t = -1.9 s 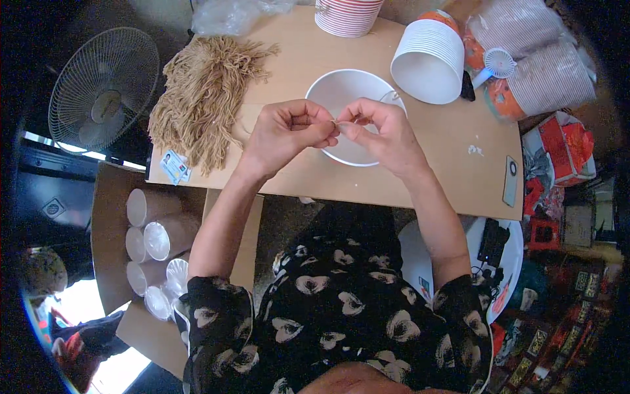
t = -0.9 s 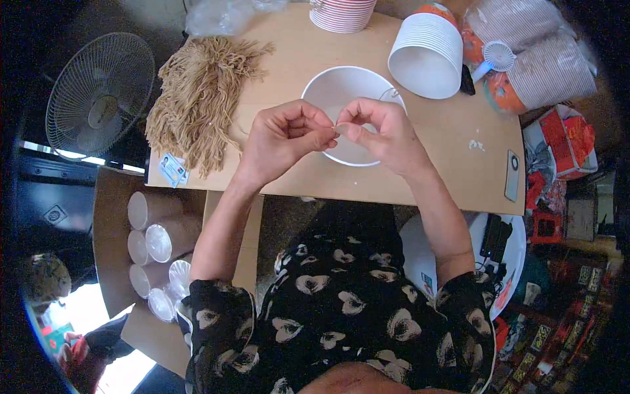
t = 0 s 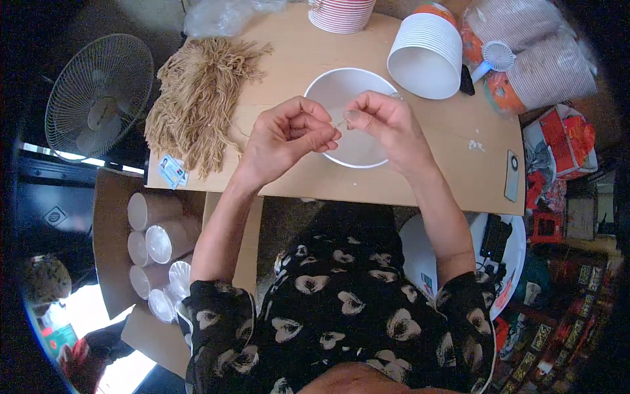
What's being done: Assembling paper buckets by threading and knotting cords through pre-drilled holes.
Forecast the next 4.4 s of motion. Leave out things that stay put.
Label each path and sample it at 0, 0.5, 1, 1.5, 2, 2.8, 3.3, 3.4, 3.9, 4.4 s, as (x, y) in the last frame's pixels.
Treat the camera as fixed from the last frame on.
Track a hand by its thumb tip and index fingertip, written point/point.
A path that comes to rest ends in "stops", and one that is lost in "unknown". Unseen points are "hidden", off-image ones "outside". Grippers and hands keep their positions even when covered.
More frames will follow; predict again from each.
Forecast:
orange paper bucket: (352, 106) (352, 106) (352, 106) outside outside outside stops
stack of nested paper buckets: (425, 51) (425, 51) (425, 51) (425, 51) (425, 51) (425, 51) (428, 41) (431, 41) (413, 25) (416, 32)
tan twine cord: (341, 123) (340, 125) (402, 121) hidden hidden hidden hidden hidden hidden hidden
left hand: (329, 131)/(327, 125) (331, 130)/(334, 125) (315, 153)/(319, 144) outside outside (365, 78)/(364, 75) (382, 45)/(370, 36) (383, 43)/(374, 35) (378, 46)/(373, 44) (389, 55)/(385, 42)
right hand: (349, 117)/(347, 118) (352, 133)/(351, 133) (432, 109)/(425, 113) unknown

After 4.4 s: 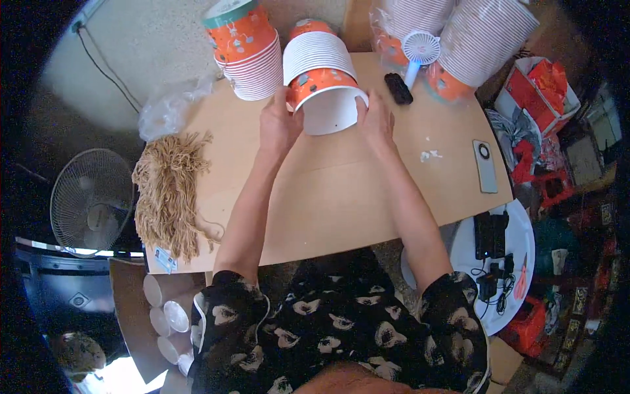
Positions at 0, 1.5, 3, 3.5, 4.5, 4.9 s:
orange paper bucket: (326, 100) (321, 200) (300, 233) (295, 240) (308, 165) (280, 182)
tan twine cord: hidden (212, 228) (212, 228) (212, 228) (207, 228) (239, 246)
left hand: (300, 108)/(291, 98) (267, 191)/(283, 182) (267, 207)/(280, 199) (278, 210)/(280, 199) (225, 234)/(219, 235) (270, 266)/(268, 263)
right hand: (359, 98)/(367, 96) (337, 239)/(349, 164) (320, 276)/(337, 208) (319, 279)/(330, 218) (306, 208)/(343, 171) (308, 251)/(302, 228)

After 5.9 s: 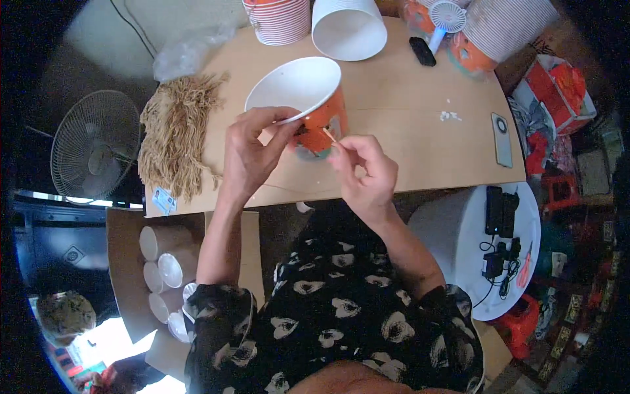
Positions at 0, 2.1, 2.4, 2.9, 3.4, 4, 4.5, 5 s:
orange paper bucket: (301, 102) (282, 99) (270, 102) (265, 106) stops
tan twine cord: (334, 141) (328, 115) (324, 118) (340, 113) (348, 122) (348, 117) (346, 117) (339, 125)
left hand: (294, 125)/(294, 117) (329, 131)/(330, 93) (309, 135)/(318, 107) (337, 119)/(344, 118) (343, 122)/(343, 129) (337, 115)/(346, 123) (331, 128)/(339, 123) (330, 130)/(337, 116)
right hand: (333, 149)/(340, 147) (334, 117)/(330, 114) (341, 111)/(337, 109) (351, 108)/(344, 104) (362, 116)/(354, 112) (368, 115)/(363, 112) (362, 114)/(357, 111) (348, 117)/(344, 121)

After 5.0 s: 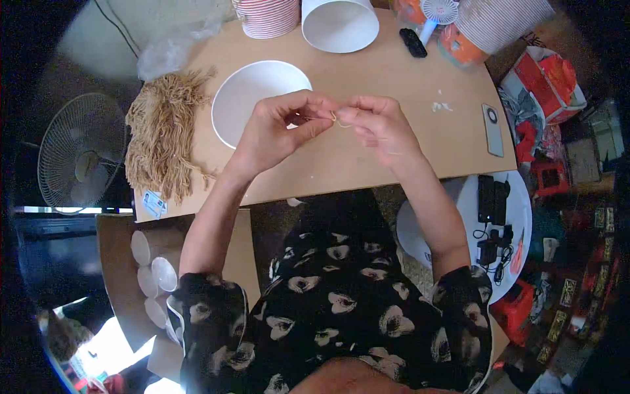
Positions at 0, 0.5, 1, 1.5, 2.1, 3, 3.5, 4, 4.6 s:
tan twine cord: (337, 119) (337, 117) (320, 116) (323, 112) (324, 110) (329, 115) (327, 115) (326, 120) (324, 123)
left hand: (327, 124)/(333, 110) (318, 124)/(318, 119) (316, 110)/(318, 110) (317, 108)/(317, 105) (317, 113)/(321, 107) (321, 123)/(322, 115) stops
right hand: (344, 110)/(339, 115) (345, 97)/(337, 98) (339, 100)/(343, 87) (325, 119)/(330, 114) (328, 121)/(333, 116) (333, 118)/(330, 114) (336, 115)/(332, 108) (328, 120)/(330, 118) (329, 124)/(329, 121)

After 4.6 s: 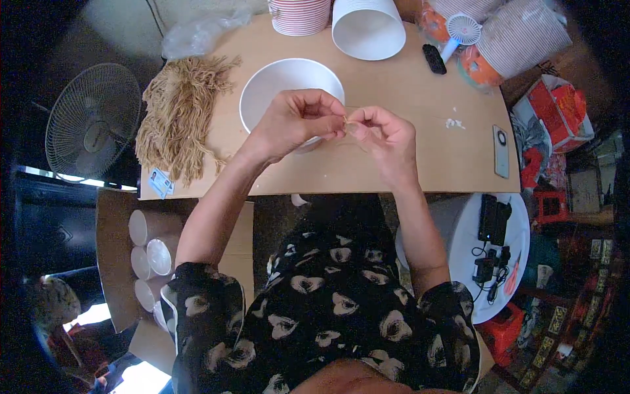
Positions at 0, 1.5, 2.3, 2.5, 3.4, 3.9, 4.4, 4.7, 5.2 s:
orange paper bucket: (291, 98) (291, 98) (291, 98) (291, 98) (275, 81) (315, 88) (314, 94) (312, 89) (312, 89)
tan twine cord: (346, 122) (352, 123) (360, 122) (360, 130) (326, 117) (329, 163) (311, 177) (334, 173) (293, 139)
left hand: (340, 122)/(342, 117) (341, 131)/(347, 116) (348, 132)/(354, 121) (349, 135)/(348, 132) (289, 110)/(303, 87) (262, 81)/(269, 58) (324, 60)/(344, 55) (357, 130)/(369, 100) (318, 176)/(317, 171)
right hand: (351, 124)/(351, 122) (359, 116)/(358, 123) (369, 114)/(365, 118) (369, 133)/(370, 131) (398, 201)/(392, 201) (390, 219)/(384, 221) (344, 234)/(338, 232) (343, 187)/(337, 187) (358, 172)/(355, 169)

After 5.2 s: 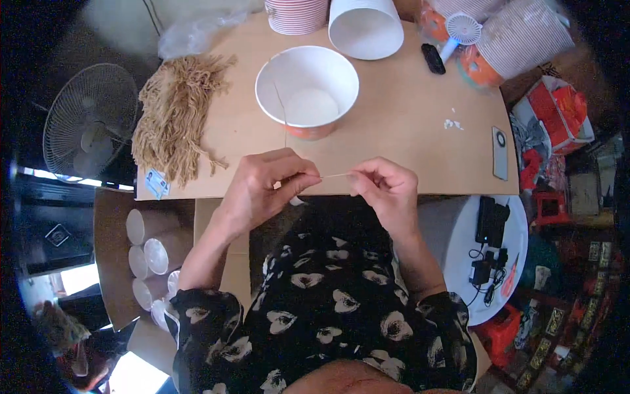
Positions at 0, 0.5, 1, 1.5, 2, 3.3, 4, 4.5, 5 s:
orange paper bucket: (307, 92) (307, 92) (308, 93) (320, 101) (316, 102) (324, 99) (321, 100) (320, 101) (308, 102)
tan twine cord: (287, 143) (287, 145) (281, 139) (298, 83) (292, 82) (320, 71) (319, 70) (318, 71) (289, 85)
left hand: (312, 180)/(311, 176) (329, 198)/(331, 185) (280, 170)/(281, 162) (297, 148)/(299, 145) (300, 142)/(301, 140) (299, 137)/(299, 135) (299, 140)/(298, 138) (297, 143)/(294, 140) (302, 162)/(301, 160)
right hand: (353, 177)/(350, 174) (338, 190)/(337, 193) (360, 121)/(355, 103) (322, 141)/(322, 132) (319, 141)/(319, 134) (311, 126)/(309, 125) (313, 126)/(308, 124) (314, 127)/(305, 120) (314, 159)/(306, 147)

